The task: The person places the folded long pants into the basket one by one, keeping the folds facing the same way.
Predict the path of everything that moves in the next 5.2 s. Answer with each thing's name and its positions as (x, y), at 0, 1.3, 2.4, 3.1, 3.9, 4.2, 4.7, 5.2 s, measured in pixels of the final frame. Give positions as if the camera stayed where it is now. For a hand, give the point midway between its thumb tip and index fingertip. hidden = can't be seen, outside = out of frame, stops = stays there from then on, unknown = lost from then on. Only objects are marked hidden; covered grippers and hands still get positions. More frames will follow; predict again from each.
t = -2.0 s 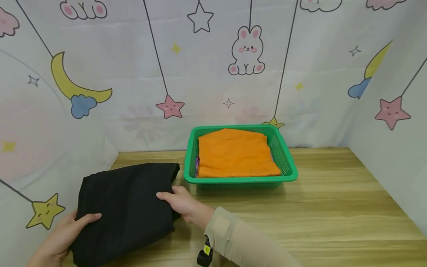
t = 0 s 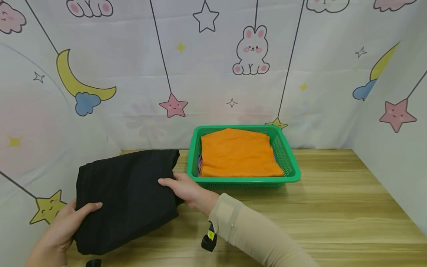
folded black pants: (127, 198) (133, 192) (137, 188) (139, 185) (143, 182) (145, 182) (147, 180) (152, 179)
left hand: (97, 197) (106, 191) (108, 186) (110, 185) (113, 181) (115, 180) (118, 177) (123, 175)
right hand: (156, 179) (163, 173) (168, 170) (170, 167) (174, 165) (175, 165) (178, 163) (182, 163)

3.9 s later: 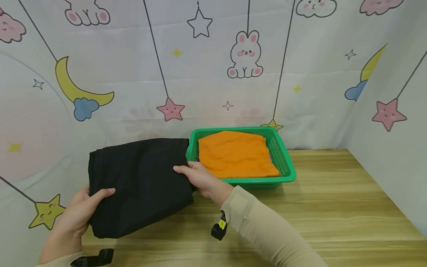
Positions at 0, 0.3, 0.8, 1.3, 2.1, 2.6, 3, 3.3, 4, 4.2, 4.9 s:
folded black pants: (140, 185) (142, 184) (145, 182) (149, 181) (154, 179) (157, 178) (160, 176) (162, 176) (165, 175) (167, 173) (170, 172)
left hand: (110, 184) (112, 182) (116, 180) (120, 178) (127, 176) (129, 174) (132, 172) (134, 170) (140, 172) (141, 171) (143, 167)
right hand: (171, 167) (172, 167) (175, 165) (179, 165) (183, 162) (186, 161) (188, 161) (190, 160) (194, 160) (195, 159) (198, 158)

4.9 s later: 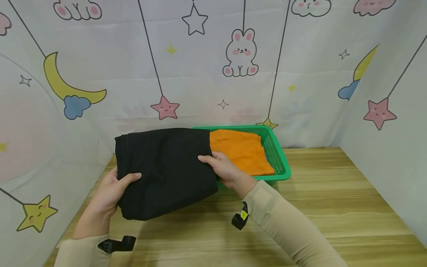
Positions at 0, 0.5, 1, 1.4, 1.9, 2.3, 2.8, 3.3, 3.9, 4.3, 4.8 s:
folded black pants: (165, 171) (170, 170) (172, 168) (174, 166) (177, 165) (180, 163) (184, 161) (188, 159) (193, 157) (195, 157) (200, 155)
left hand: (138, 167) (141, 166) (143, 163) (146, 161) (149, 160) (152, 159) (157, 157) (160, 153) (166, 151) (168, 150) (173, 148)
right hand: (194, 157) (197, 156) (200, 154) (203, 153) (205, 152) (208, 151) (211, 150) (214, 149) (219, 148) (221, 147) (225, 146)

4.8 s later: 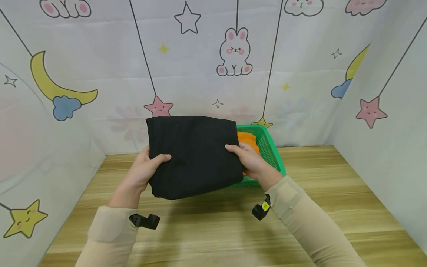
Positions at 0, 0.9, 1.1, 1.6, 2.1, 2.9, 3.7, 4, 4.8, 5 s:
folded black pants: (194, 156) (203, 152) (205, 151) (211, 149) (214, 149) (220, 147) (225, 144) stops
left hand: (166, 149) (175, 145) (177, 144) (182, 142) (187, 142) (193, 140) (197, 137) stops
right hand: (219, 146) (227, 144) (229, 143) (234, 142) (238, 141) (243, 140) (246, 139) stops

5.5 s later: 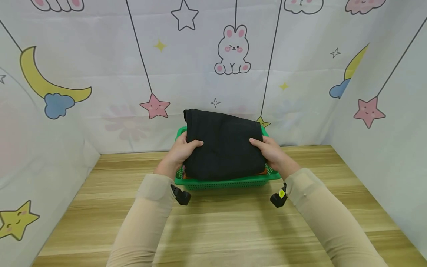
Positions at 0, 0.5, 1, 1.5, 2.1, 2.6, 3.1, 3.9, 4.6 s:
left hand: (197, 136) (197, 137) (197, 138) (197, 139) (196, 141) (195, 144) (193, 147) stops
right hand: (244, 139) (244, 140) (243, 141) (244, 141) (245, 142) (244, 145) (245, 145) stops

